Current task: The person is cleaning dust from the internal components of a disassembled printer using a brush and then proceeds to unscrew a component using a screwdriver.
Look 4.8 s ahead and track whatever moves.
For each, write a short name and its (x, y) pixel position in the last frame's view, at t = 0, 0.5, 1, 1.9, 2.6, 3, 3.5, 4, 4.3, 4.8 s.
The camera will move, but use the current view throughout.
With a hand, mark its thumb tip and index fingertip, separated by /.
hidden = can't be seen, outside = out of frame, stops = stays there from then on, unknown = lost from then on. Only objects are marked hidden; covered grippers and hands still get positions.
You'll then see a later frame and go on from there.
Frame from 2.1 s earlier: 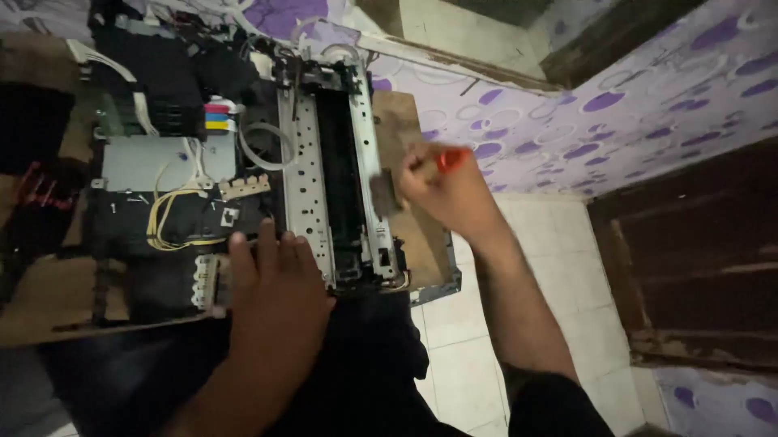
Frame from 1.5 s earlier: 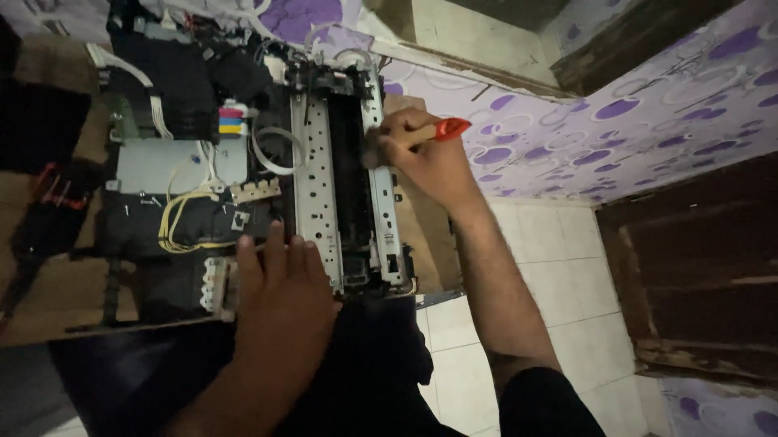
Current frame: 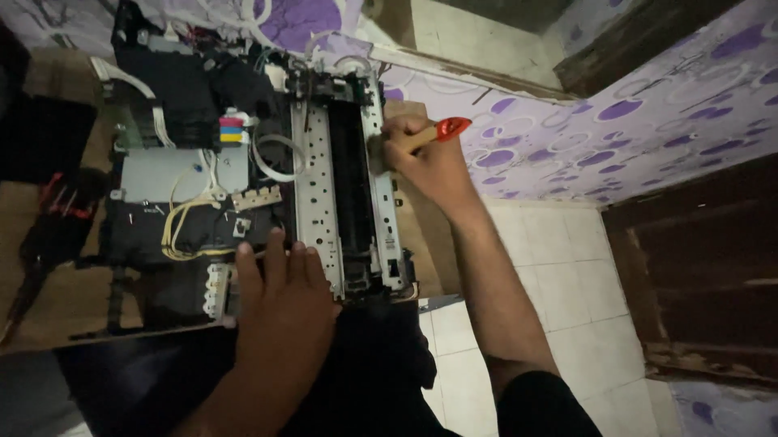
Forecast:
wooden paintbrush with red tip: (418, 140) (437, 171) (432, 242) (426, 230) (450, 236) (463, 271) (482, 282) (525, 282) (519, 280) (484, 268)
left hand: (331, 306)/(306, 252) (314, 290)/(301, 258) (315, 285)/(303, 252) (314, 285)/(305, 257) (318, 295)/(305, 256) (313, 282)/(301, 251) (316, 286)/(309, 253) (378, 273)/(384, 229) (380, 276)/(384, 254) (380, 276)/(384, 249)
right hand: (390, 149)/(384, 142) (405, 182)/(397, 168) (398, 247)/(388, 231) (391, 237)/(382, 211) (410, 238)/(409, 212) (426, 274)/(418, 248) (446, 300)/(426, 273) (488, 278)/(475, 266) (479, 279)/(466, 265) (445, 260)/(440, 240)

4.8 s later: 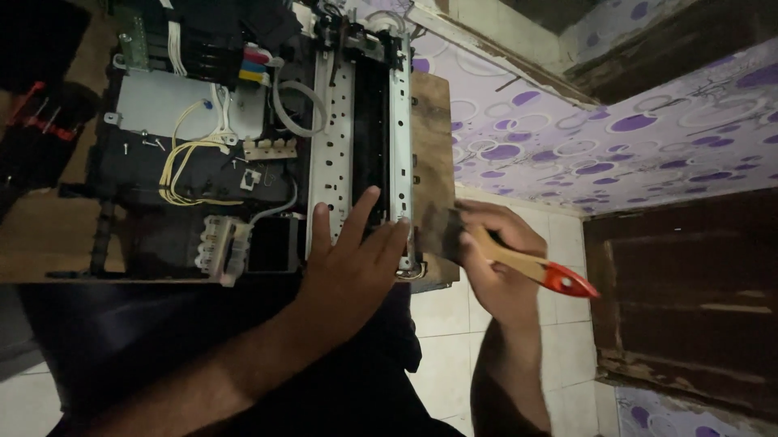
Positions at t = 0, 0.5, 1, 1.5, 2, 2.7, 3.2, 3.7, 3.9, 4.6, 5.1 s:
wooden paintbrush with red tip: (504, 256) (487, 244) (470, 227) (473, 224) (476, 198) (455, 117) (444, 109) (476, 156) (472, 190) (474, 232) (529, 247)
left hand: (390, 247)/(400, 220) (387, 244)/(401, 203) (394, 270)/(402, 203) (390, 264)/(404, 203) (387, 250)/(402, 227) (392, 265)/(401, 234) (394, 263)/(401, 232) (385, 266)/(396, 235) (382, 258)/(397, 222) (384, 248)/(404, 203) (385, 255)/(395, 210)
right hand: (463, 242)/(462, 220) (441, 232)/(440, 210) (431, 218)/(435, 193) (439, 215)/(435, 191) (435, 196)/(433, 175) (427, 114)/(428, 92) (415, 114)/(412, 89) (439, 156)/(437, 137) (436, 196)/(427, 179) (438, 240)/(431, 217) (484, 241)/(481, 214)

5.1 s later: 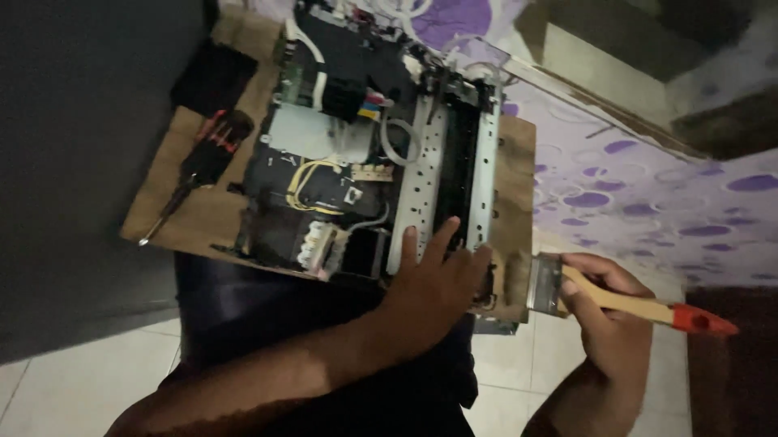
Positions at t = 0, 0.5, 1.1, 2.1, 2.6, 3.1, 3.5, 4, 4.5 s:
wooden paintbrush with red tip: (620, 302) (541, 315) (146, 72) (200, 73) (212, 86) stops
left hand: (467, 285)/(484, 244) (444, 312)/(434, 296) (182, 130)/(149, 99) (203, 124)/(180, 88) (215, 153)/(209, 122) (220, 162)/(227, 128) (259, 161)/(266, 151) (224, 138)/(226, 139) (257, 159)/(264, 145)
right hand: (569, 289)/(569, 262) (495, 336)/(491, 274) (455, 302)/(455, 233) (480, 315)/(468, 267) (508, 325)/(506, 304) (620, 287)/(568, 257) (609, 284)/(559, 259) (610, 287)/(560, 262) (599, 287)/(552, 261)

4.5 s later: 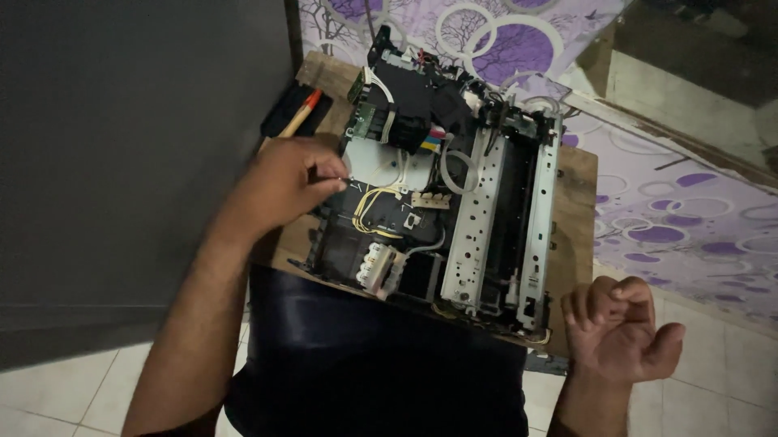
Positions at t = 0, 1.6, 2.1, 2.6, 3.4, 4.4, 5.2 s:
red and black multi-bit screwdriver: (290, 169) (290, 169) (290, 169) (371, 171) outside (724, 341) (661, 329)
left hand: (337, 189)/(344, 178) (253, 225)/(258, 223) (201, 236)/(199, 244) (350, 314)/(355, 301) (539, 382)/(540, 379) (543, 334)/(562, 299) (561, 334)/(585, 278)
right hand: (676, 326)/(620, 295) (707, 342)/(648, 312) (706, 345)/(642, 314) (642, 338)/(590, 307) (725, 356)/(728, 299) (589, 358)/(626, 341) (564, 336)/(593, 325)

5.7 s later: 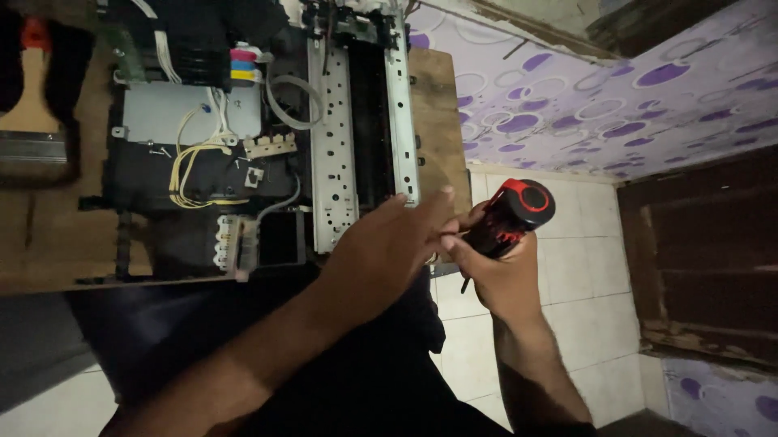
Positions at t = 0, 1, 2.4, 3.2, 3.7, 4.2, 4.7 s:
red and black multi-bit screwdriver: (504, 222) (456, 244) (441, 254) (437, 255) (576, 197) (563, 216) (538, 224)
left hand: (447, 246)/(445, 190) (406, 249)/(418, 188) (408, 256)/(403, 182) (405, 252)/(404, 185) (403, 249)/(408, 226) (403, 249)/(404, 240) (408, 234)/(408, 236)
right hand: (450, 244)/(468, 224) (432, 255)/(446, 240) (422, 260)/(431, 242) (428, 258)/(427, 240) (563, 214)/(542, 177) (541, 225)/(535, 196) (511, 237)/(505, 208)

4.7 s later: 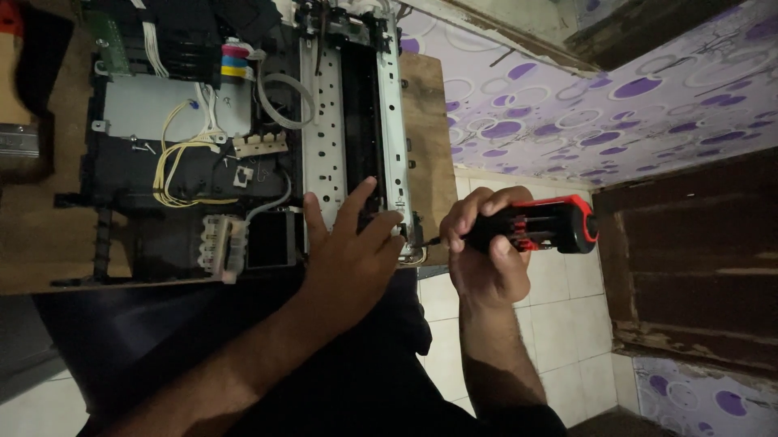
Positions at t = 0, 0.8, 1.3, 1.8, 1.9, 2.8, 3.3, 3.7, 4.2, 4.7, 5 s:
red and black multi-bit screwdriver: (525, 228) (517, 228) (506, 209) (512, 222) (511, 224) (510, 221) (507, 216) (506, 225) (507, 238) (507, 226) (506, 226)
left hand: (399, 235)/(399, 238) (398, 235)/(399, 238) (392, 253)/(397, 243) (392, 249)/(390, 246) (392, 248)/(391, 245) (391, 250)/(391, 249) stops
right hand: (501, 239)/(496, 211) (485, 257)/(476, 192) (468, 233)/(571, 170) (506, 242)/(530, 170) (514, 243)/(527, 175) (488, 239)/(518, 179) (495, 240)/(515, 153) (493, 254)/(514, 178) (502, 252)/(506, 205) (475, 250)/(511, 178) (495, 240)/(508, 176)

